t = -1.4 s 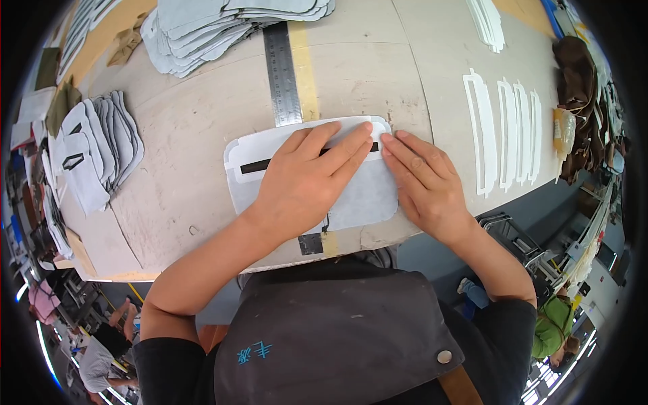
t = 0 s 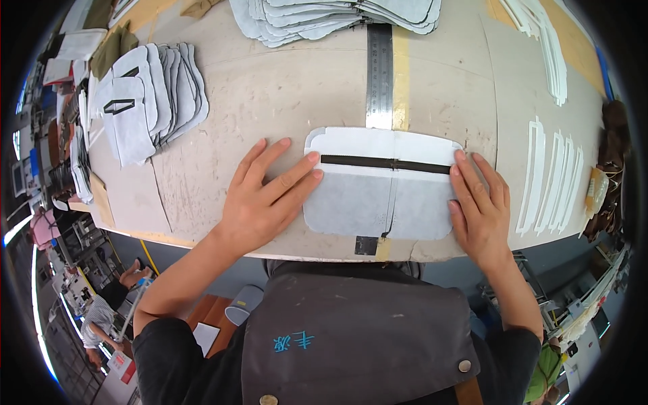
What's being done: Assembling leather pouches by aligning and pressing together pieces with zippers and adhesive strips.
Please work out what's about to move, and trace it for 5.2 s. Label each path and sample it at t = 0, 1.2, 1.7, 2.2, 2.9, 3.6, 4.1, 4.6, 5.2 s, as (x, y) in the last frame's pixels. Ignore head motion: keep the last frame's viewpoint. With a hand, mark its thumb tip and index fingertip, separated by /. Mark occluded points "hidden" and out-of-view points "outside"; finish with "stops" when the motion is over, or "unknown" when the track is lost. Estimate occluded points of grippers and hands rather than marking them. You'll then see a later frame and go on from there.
grey pouch panel with white-framed zipper slot: (385, 182) (359, 168) (358, 175) (358, 173) (374, 170) (394, 169) (399, 166) (404, 177) (401, 178)
left hand: (292, 195)/(312, 173) (272, 123)/(268, 105) (269, 120)/(264, 103) (273, 121)/(267, 104) (261, 137)/(280, 138) (300, 146)/(313, 144) unknown
right hand: (457, 200)/(454, 167) (438, 174)/(429, 177) (441, 183)/(433, 185) (441, 186)/(434, 188) (455, 174)/(449, 177) (475, 169)/(466, 162) (474, 167)/(466, 161) (445, 179)/(462, 141) (423, 212)/(433, 159)

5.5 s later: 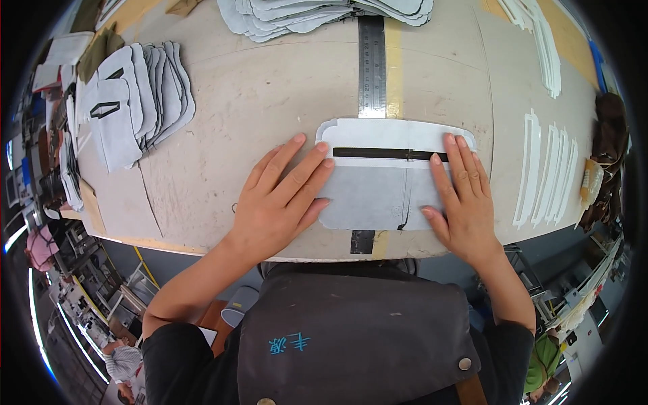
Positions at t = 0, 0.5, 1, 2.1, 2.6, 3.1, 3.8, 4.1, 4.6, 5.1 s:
grey pouch panel with white-framed zipper slot: (403, 173) (404, 174) (402, 174) (402, 173) (397, 173) (397, 179) (398, 184) stops
left hand: (315, 203)/(325, 163) (315, 202)/(323, 167) (320, 203)/(326, 163) (304, 188)/(326, 165) (314, 170)/(326, 143) (331, 150)/(326, 139) (333, 155)/(334, 170) (334, 156)/(339, 168) (335, 160)/(336, 172) (338, 163)/(351, 173)
right hand: (424, 208)/(430, 157) (423, 205)/(424, 156) (373, 185)/(350, 157) (391, 187)/(362, 158) (403, 179)/(387, 147) (380, 141)/(384, 130) (387, 137)/(393, 134) stops

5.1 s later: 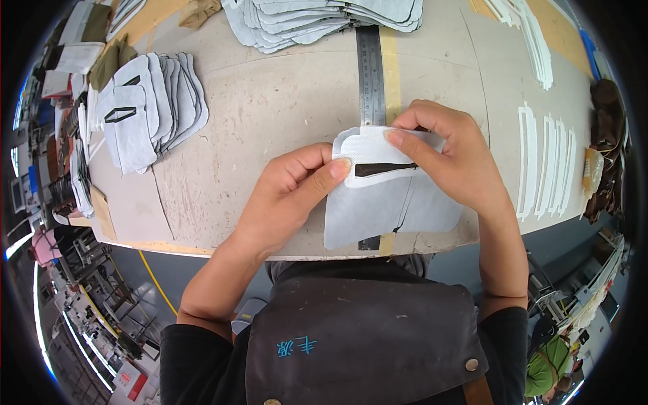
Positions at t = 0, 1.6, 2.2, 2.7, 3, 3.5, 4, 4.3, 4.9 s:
grey pouch panel with white-framed zipper slot: (401, 183) (399, 181) (398, 180) (397, 180) (398, 180) (397, 180) (395, 174) stops
right hand: (393, 137)/(399, 135) (375, 172)/(369, 160) (372, 163)/(368, 148) (370, 162)/(367, 143) (367, 161)/(363, 141) (368, 159)/(358, 143) (364, 172)/(352, 154) (364, 179)/(346, 155) (374, 187)/(350, 159)

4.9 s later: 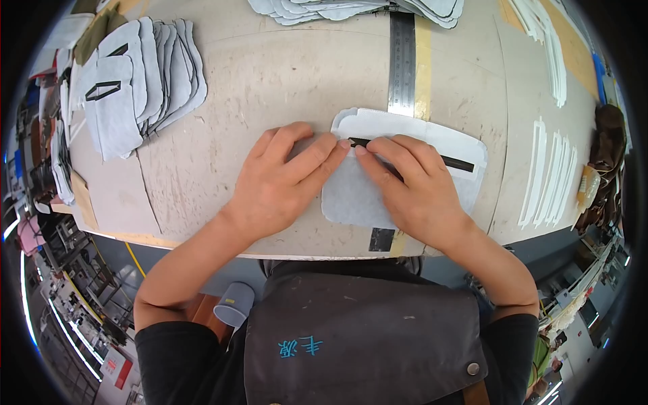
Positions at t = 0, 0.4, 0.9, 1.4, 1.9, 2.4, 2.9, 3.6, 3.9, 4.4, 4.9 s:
left hand: (310, 165)/(340, 144) (304, 165)/(332, 144) (300, 161)/(329, 145) (325, 132)/(327, 112) (331, 135)/(322, 104) (320, 152)/(311, 148) (312, 140)/(312, 134) (300, 164)/(323, 151) stops
right hand: (385, 183)/(364, 151) (390, 187)/(369, 154) (385, 189)/(367, 154) (479, 160)/(478, 139) (470, 164)/(474, 155) (472, 165)/(474, 143) (477, 171)/(480, 147) (369, 173)/(351, 148) stops

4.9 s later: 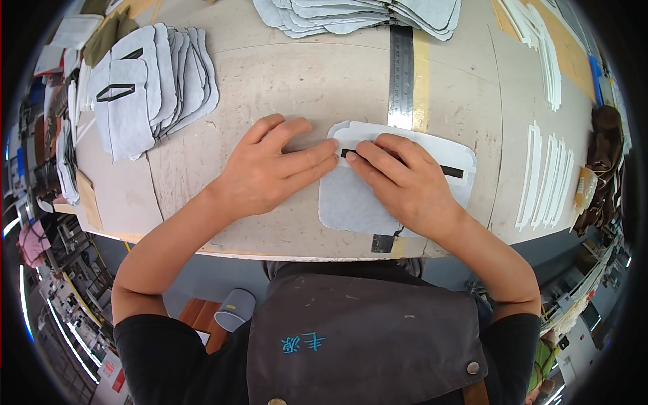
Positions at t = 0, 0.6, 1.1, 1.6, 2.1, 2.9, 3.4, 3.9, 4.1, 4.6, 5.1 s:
left hand: (306, 171)/(327, 157) (307, 172)/(326, 160) (304, 173)/(328, 161) (310, 173)/(329, 159) (284, 171)/(316, 154) (416, 200)/(420, 194) (411, 195)/(413, 191) (343, 183)/(368, 147) (342, 194)/(361, 138) (368, 200)/(394, 146) (371, 227)/(388, 187)
right hand: (374, 181)/(358, 157) (372, 179)/(358, 160) (371, 183)/(358, 163) (380, 191)/(362, 162) (454, 210)/(458, 180) (447, 208)/(451, 181) (447, 210)/(451, 183) (449, 206)/(455, 175) (448, 204)/(454, 167) (425, 195)/(427, 154) (404, 222)/(402, 189)

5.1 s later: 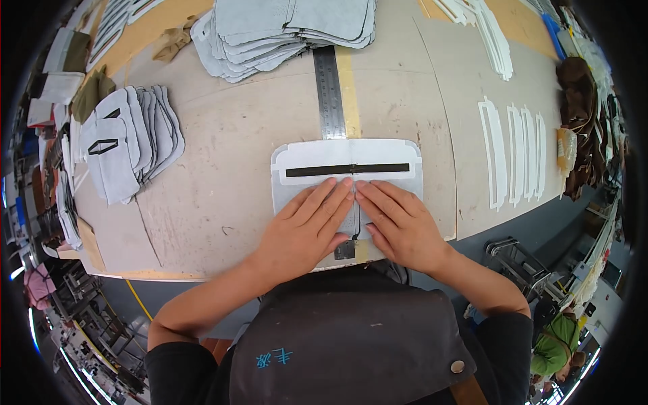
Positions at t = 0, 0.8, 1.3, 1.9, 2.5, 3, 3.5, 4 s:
grey pouch panel with white-framed zipper slot: (349, 189) (354, 189) (349, 189) (353, 197) (345, 149) outside outside outside
left hand: (341, 240)/(346, 198) (284, 217)/(292, 187) (283, 160)/(288, 135) (309, 160)/(304, 154) (254, 117)/(254, 119) (241, 134)/(242, 143) (281, 237)/(278, 245) (224, 171)/(220, 168)
right hand: (372, 229)/(360, 198) (414, 217)/(406, 183) (409, 173)/(405, 143) (361, 157)/(359, 142) (417, 100)/(414, 109) (333, 23)/outside (341, 39)/(330, 1) (345, 65)/(330, 11)

